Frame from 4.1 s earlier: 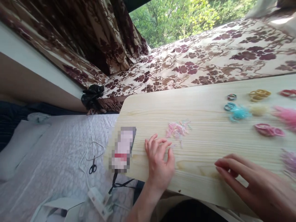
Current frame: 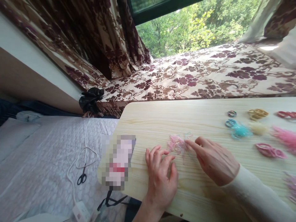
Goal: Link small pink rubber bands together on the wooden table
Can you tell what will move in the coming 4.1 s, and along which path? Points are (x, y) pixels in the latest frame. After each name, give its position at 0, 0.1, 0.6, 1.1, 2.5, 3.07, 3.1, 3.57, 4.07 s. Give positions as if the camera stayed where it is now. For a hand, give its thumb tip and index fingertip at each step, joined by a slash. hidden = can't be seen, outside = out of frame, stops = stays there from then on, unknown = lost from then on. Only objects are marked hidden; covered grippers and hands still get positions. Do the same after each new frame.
small pale yellow rubber band: hidden hidden hidden (196, 153) (199, 152) (247, 162) (261, 160) (274, 127) hidden
right hand: (200, 149)/(186, 144) (204, 157)/(191, 153) (211, 174)/(195, 169) (211, 158)/(197, 155) (201, 151)/(200, 154) (253, 161)/(250, 163) (265, 160)/(260, 162) (276, 124)/(282, 133) outside/(291, 135)

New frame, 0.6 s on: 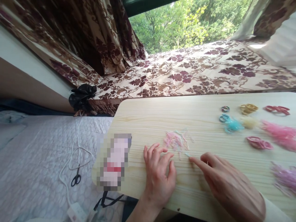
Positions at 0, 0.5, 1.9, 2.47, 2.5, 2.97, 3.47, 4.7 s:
small pale yellow rubber band: hidden (192, 148) (194, 147) (240, 154) (252, 152) (263, 120) hidden hidden
right hand: (206, 168)/(191, 163) (206, 153)/(193, 150) (196, 146)/(196, 149) (246, 153)/(243, 155) (256, 152)/(252, 153) (265, 117)/(270, 126) (285, 125)/(279, 127) (249, 153)/(228, 137)

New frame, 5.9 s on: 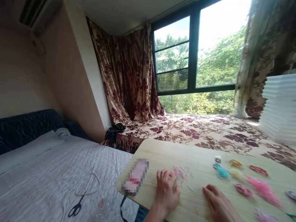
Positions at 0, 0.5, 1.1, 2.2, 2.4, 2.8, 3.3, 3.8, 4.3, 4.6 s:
small teal rubber band: (190, 189) (190, 189) (190, 189) (190, 189) (190, 189) (190, 189) (191, 190) (191, 189) (225, 176) hidden
left hand: (176, 187)/(179, 182) (174, 185)/(178, 179) (173, 184)/(177, 178) (170, 185)/(175, 179) (170, 185)/(176, 179) (177, 186)/(182, 180) (174, 182)/(179, 176) stops

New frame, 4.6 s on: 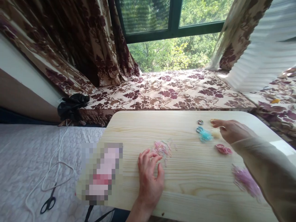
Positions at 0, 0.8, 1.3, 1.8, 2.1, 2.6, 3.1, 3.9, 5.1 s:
small teal rubber band: hidden hidden hidden hidden hidden (171, 140) (170, 139) (170, 142) (205, 137)
right hand: (217, 128)/(208, 124) (218, 133)/(206, 129) (212, 134)/(205, 132) (212, 130)/(202, 129) (219, 143)/(208, 139) (181, 155)/(174, 153) (170, 139)/(171, 140) (172, 140)/(173, 144) (205, 137)/(205, 141)

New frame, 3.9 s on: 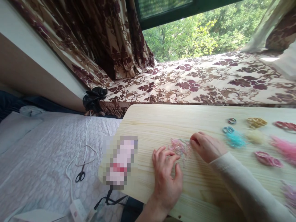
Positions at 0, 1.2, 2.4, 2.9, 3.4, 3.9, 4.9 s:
small teal rubber band: (190, 141) (240, 141) hidden hidden hidden hidden hidden
left hand: (174, 164)/(181, 158) (172, 163)/(180, 158) (174, 162)/(180, 157) (171, 158)/(176, 153) (171, 160)/(177, 155) (171, 162)/(178, 156) (172, 162)/(179, 157)
right hand: (191, 139)/(192, 144) (240, 141)/(238, 145) (194, 156)/(193, 158) (193, 155)/(192, 156) (194, 158)/(190, 157) (180, 154)/(186, 159) (195, 151)/(190, 150)

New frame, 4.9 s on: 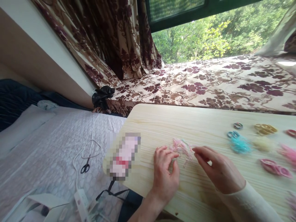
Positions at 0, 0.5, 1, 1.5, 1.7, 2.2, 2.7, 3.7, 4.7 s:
small teal rubber band: (191, 149) (197, 150) (242, 143) hidden hidden hidden hidden hidden hidden
right hand: (196, 152)/(191, 152) (202, 152)/(197, 153) (245, 147)/(238, 144) (217, 168)/(210, 165) (203, 169)/(193, 166) (198, 169)/(187, 163) (210, 168)/(200, 155) (205, 152)/(198, 149) (205, 153)/(206, 158)

